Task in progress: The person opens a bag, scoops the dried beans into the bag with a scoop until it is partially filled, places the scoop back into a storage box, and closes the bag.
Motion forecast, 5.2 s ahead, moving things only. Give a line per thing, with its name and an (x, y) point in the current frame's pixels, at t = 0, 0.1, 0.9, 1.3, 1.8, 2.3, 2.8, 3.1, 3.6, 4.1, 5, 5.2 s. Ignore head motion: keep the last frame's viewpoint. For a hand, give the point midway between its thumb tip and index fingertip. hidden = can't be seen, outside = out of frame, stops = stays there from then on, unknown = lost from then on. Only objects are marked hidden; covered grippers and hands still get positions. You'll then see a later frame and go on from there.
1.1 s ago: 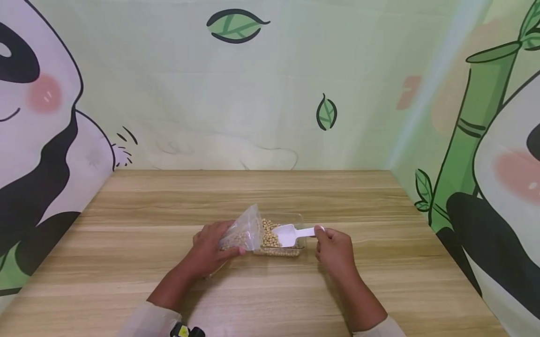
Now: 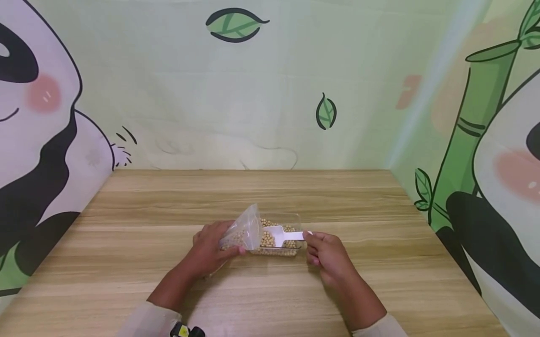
white plastic scoop: (281, 236) (281, 236) (285, 232) (291, 230) (290, 225) (277, 226) (267, 229) (264, 233) (272, 229) (301, 218) (293, 235) (294, 235)
right hand: (304, 234) (305, 234) (312, 227) (314, 225) (314, 222) (310, 227) (299, 235) (290, 237) (299, 231) (316, 220) (297, 234) (303, 231)

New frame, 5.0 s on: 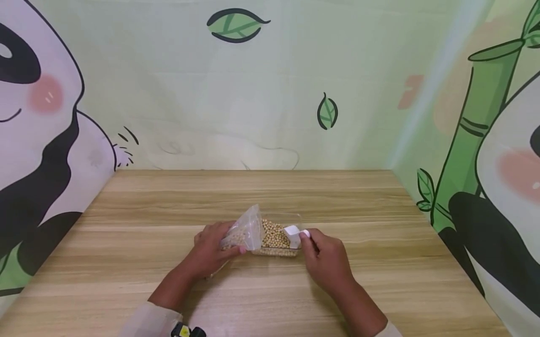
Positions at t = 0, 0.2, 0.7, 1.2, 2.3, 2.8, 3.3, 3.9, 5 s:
white plastic scoop: (294, 235) (295, 236) (293, 236) (285, 238) (284, 234) (289, 232) (294, 227) (280, 226) (266, 232)
right hand: (298, 235) (304, 232) (307, 229) (299, 232) (309, 230) (312, 227) (318, 224) (310, 225) (287, 236)

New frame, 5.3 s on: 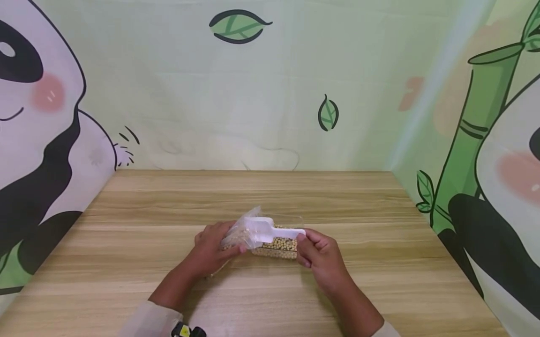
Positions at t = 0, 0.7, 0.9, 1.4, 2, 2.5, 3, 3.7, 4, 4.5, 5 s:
white plastic scoop: (270, 231) (286, 224) (297, 222) (301, 228) (297, 233) (297, 235) (296, 236) (289, 236) (286, 237) stops
right hand: (290, 232) (312, 227) (315, 223) (304, 228) (302, 235) (303, 234) (307, 231) (303, 230) (300, 231) (297, 233) (306, 233)

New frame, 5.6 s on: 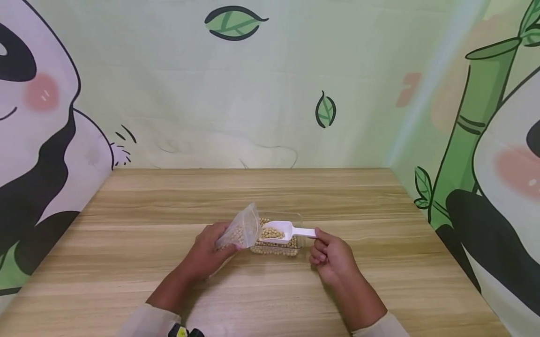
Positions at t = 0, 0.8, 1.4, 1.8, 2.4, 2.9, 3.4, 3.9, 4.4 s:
white plastic scoop: (284, 231) (292, 226) (287, 221) (280, 221) (268, 229) (268, 230) (270, 227) (287, 220) (290, 223)
right hand: (308, 226) (316, 223) (313, 219) (306, 220) (295, 229) (287, 230) (293, 230) (309, 220) (296, 225)

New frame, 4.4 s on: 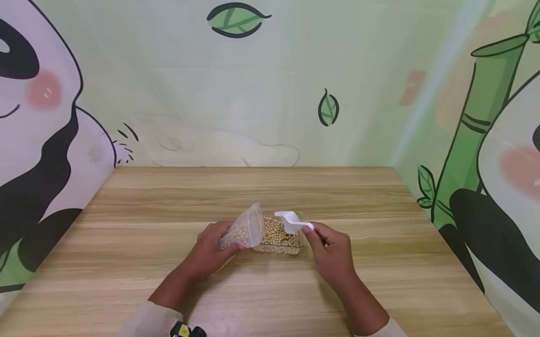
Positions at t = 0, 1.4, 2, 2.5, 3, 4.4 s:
white plastic scoop: (292, 222) (298, 233) (293, 234) (286, 236) (281, 235) (285, 232)
right hand: (298, 224) (304, 228) (309, 226) (302, 230) (296, 231) (311, 228)

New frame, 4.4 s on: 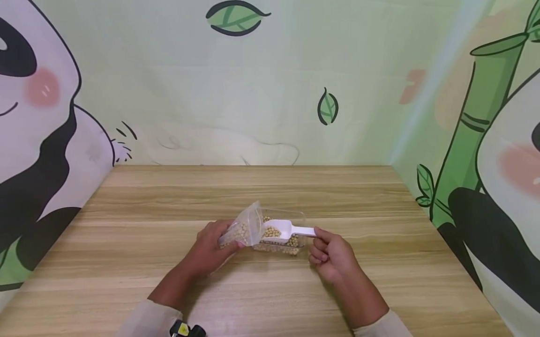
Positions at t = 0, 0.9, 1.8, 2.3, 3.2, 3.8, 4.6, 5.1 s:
white plastic scoop: (284, 231) (296, 221) (269, 223) (263, 228) (267, 226) (274, 218) (294, 208) (293, 214)
clear plastic zip bag: (241, 230) (242, 230) (239, 231) (239, 231) (236, 233) (234, 230) (220, 223) (222, 222)
left hand: (239, 228) (239, 228) (240, 229) (241, 229) (238, 232) (233, 228) (227, 219) (225, 216)
right hand: (310, 227) (320, 219) (304, 230) (293, 238) (290, 233) (301, 229) (321, 221) (313, 220)

